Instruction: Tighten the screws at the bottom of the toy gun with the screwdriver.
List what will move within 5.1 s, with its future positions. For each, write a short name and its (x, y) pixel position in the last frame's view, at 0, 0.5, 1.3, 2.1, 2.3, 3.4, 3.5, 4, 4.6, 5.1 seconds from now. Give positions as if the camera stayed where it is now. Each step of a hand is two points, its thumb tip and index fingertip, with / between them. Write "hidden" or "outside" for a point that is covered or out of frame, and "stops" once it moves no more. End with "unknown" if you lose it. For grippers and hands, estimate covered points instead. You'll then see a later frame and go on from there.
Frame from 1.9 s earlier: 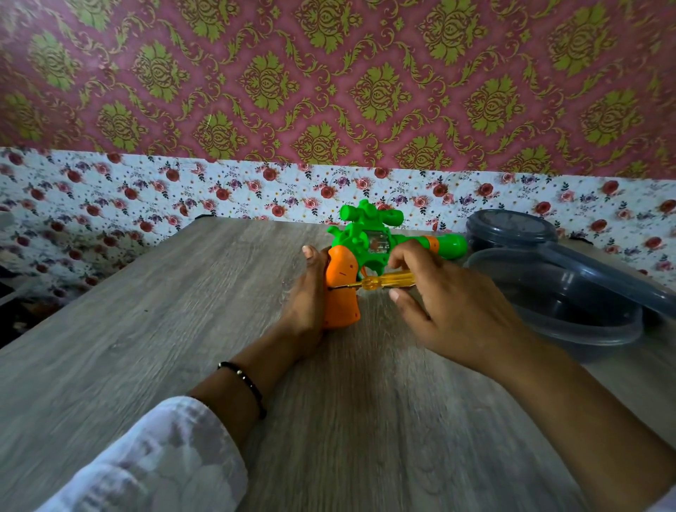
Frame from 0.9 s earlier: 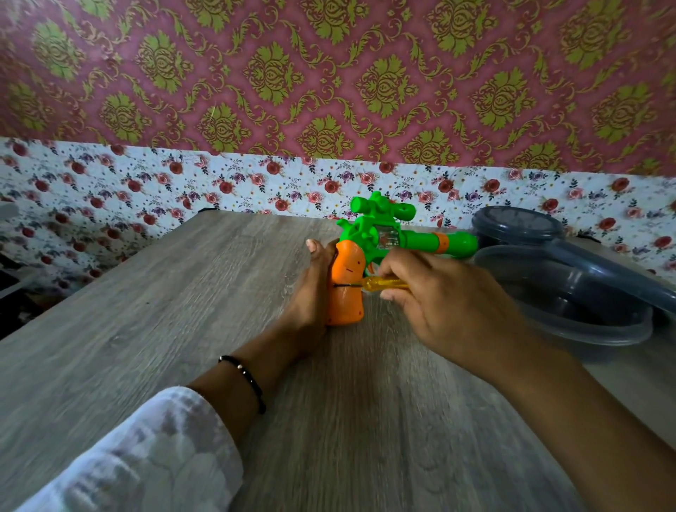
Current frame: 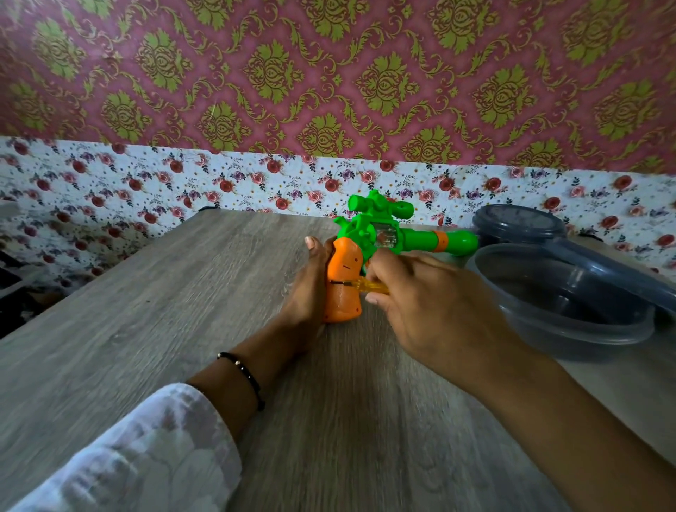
green and orange toy gun: (378, 236) (380, 236) (378, 233) (367, 234) (366, 233) (366, 234) (369, 233) (363, 233) stops
yellow screwdriver: (369, 285) (363, 287) (378, 280) (370, 289) (371, 286) (369, 293) (377, 297) (371, 286) stops
left hand: (317, 235)/(360, 243) (329, 236)/(361, 247) (304, 232)/(341, 232) (316, 238)/(346, 247) (310, 233)/(339, 237) (315, 239)/(347, 239) (317, 238)/(346, 235) (308, 231)/(339, 231) (310, 228)/(337, 230) (304, 230)/(341, 233)
right hand: (366, 295)/(369, 268) (358, 294)/(370, 266) (368, 288)/(375, 261) (351, 284)/(357, 287) (347, 285)/(352, 267) (355, 294)/(361, 293) (353, 285)/(369, 300) (367, 292)/(373, 276) (371, 293)/(370, 276) (364, 283)/(373, 256)

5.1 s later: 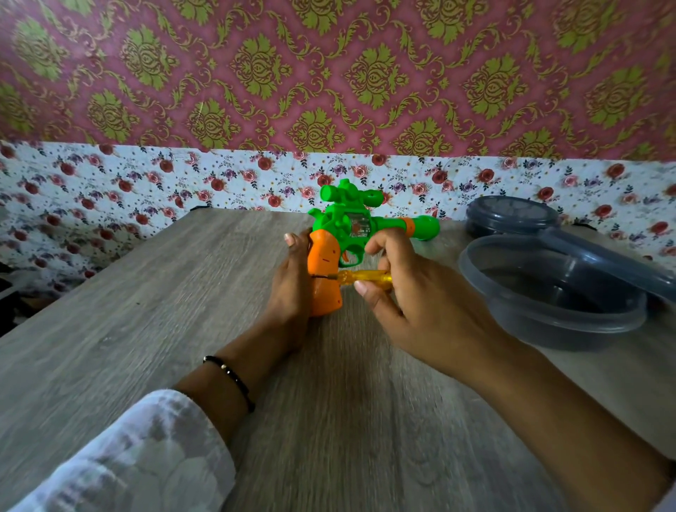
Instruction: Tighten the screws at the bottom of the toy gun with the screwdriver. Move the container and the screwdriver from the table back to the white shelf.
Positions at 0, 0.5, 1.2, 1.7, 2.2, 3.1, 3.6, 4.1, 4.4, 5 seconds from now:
green and orange toy gun: (352, 227) (355, 227) (359, 227) (362, 228) (359, 228) (346, 234) (337, 245) (332, 249) stops
yellow screwdriver: (361, 277) (358, 273) (363, 282) (363, 285) (357, 281) (406, 253) (399, 298) (387, 330) (391, 335) (378, 293)
left hand: (293, 226)/(332, 229) (300, 223)/(334, 229) (302, 229)/(338, 230) (312, 238)/(342, 232) (309, 233)/(343, 228) (343, 247)/(327, 253) (338, 285)/(306, 264) (333, 280)/(296, 269) (330, 271)/(288, 253) (346, 267)/(306, 231)
right hand: (353, 278)/(362, 251) (345, 280)/(361, 257) (341, 283)/(358, 265) (338, 284)/(372, 281) (349, 298)/(372, 273) (392, 252)/(406, 244) (383, 308)/(380, 292) (399, 332)/(363, 317) (398, 326)/(360, 321) (387, 299)/(379, 289)

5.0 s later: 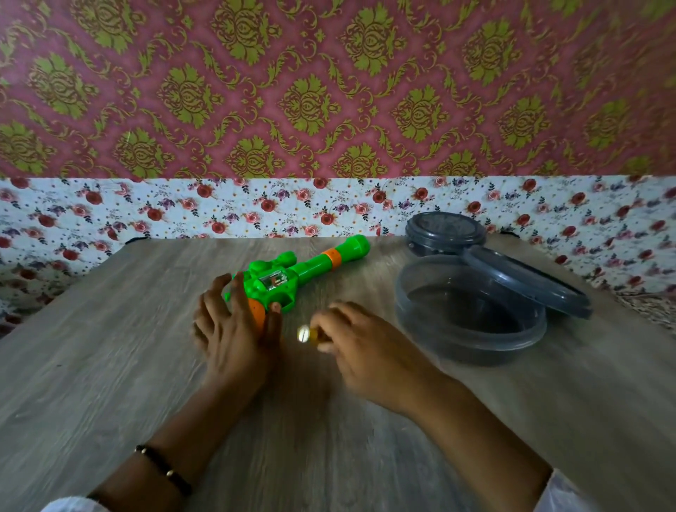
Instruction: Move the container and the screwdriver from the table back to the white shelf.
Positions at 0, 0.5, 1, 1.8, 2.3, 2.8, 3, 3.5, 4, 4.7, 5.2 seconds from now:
yellow screwdriver: (309, 335) (448, 267) (491, 287) (519, 257) (530, 276) (535, 283) (529, 282) (515, 282) (525, 273) (496, 245) (484, 237)
large clear round container: (470, 309) (470, 309) (470, 309) (462, 323) (461, 332) (458, 336) (454, 347) (446, 380) (441, 373) (401, 326) (399, 324)
large gray round lid: (526, 281) (526, 281) (504, 266) (458, 282) (455, 283) (452, 286) (448, 294) (442, 320) (437, 312) (403, 283) (400, 279)
left hand: (281, 308)/(242, 271) (413, 326)/(389, 275) (431, 332)/(422, 292) (421, 320)/(393, 275) (408, 259)/(374, 264) (410, 286)/(374, 262) (404, 278)/(381, 271) (390, 281)/(389, 269) (392, 282)/(398, 281) (351, 267)/(343, 257) unknown
right hand: (318, 340)/(311, 330) (427, 255)/(443, 277) (499, 293)/(507, 259) (506, 266)/(514, 225) (505, 269)/(519, 302) (503, 271)/(508, 306) (496, 274)/(492, 297) (482, 285)/(473, 299) (498, 268)/(481, 284) (482, 238)/(466, 257) (462, 225)/(466, 250)

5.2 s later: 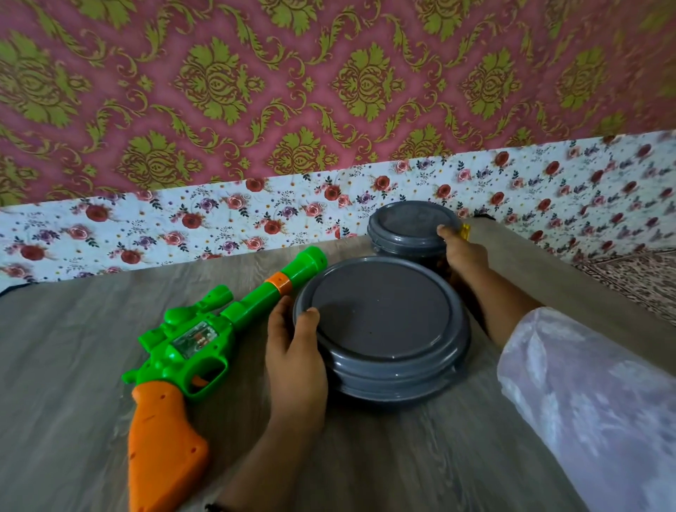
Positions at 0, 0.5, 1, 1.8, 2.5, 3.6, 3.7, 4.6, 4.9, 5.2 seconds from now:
yellow screwdriver: (464, 233) (570, 286) (587, 300) (639, 237) (665, 250) hidden hidden outside outside outside
large clear round container: (374, 383) (372, 375) (369, 374) (332, 358) (274, 404) hidden hidden hidden hidden hidden
large gray round lid: (370, 308) (367, 304) (360, 303) (314, 249) (230, 237) hidden hidden hidden hidden hidden
small round container with gray lid: (414, 230) (491, 260) (509, 259) (515, 187) (511, 218) hidden hidden outside outside outside
right hand: (436, 222)/(443, 250) (525, 262)/(521, 290) (549, 277)/(542, 305) (584, 227)/(584, 258) (578, 250)/(622, 292) unknown

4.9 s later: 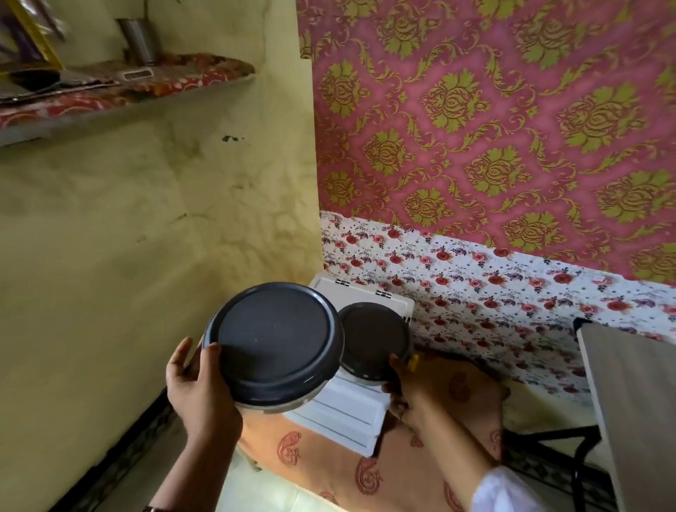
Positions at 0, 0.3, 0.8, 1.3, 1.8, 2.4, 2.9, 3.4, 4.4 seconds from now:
yellow screwdriver: (412, 365) (381, 349) (384, 352) (366, 448) (366, 497) (396, 443) (398, 423) (394, 433) (298, 329)
large clear round container: (275, 404) (255, 371) (243, 374) (246, 471) (285, 469) (315, 424) (324, 403) (324, 400) hidden
large gray round lid: (274, 338) (263, 314) (263, 324) (278, 414) (308, 428) (321, 408) (326, 396) (326, 396) hidden
small round container with gray lid: (373, 341) (358, 321) (357, 317) stops
left hand: (210, 343)/(191, 333) (209, 307)/(195, 298) (216, 304)/(212, 293) (249, 374)/(253, 364) (278, 407)/(287, 394) (288, 400)/(289, 387) (301, 395)/(300, 386) (271, 404)/(268, 378) (266, 382)/(269, 338)
right hand: (390, 355)/(391, 370) (357, 336)/(356, 350) (364, 330)/(358, 345) (347, 443)/(333, 439) (349, 486)/(340, 480) (371, 439)/(371, 426) (375, 416)/(374, 407) (385, 432)/(378, 436) (299, 355)/(295, 332)

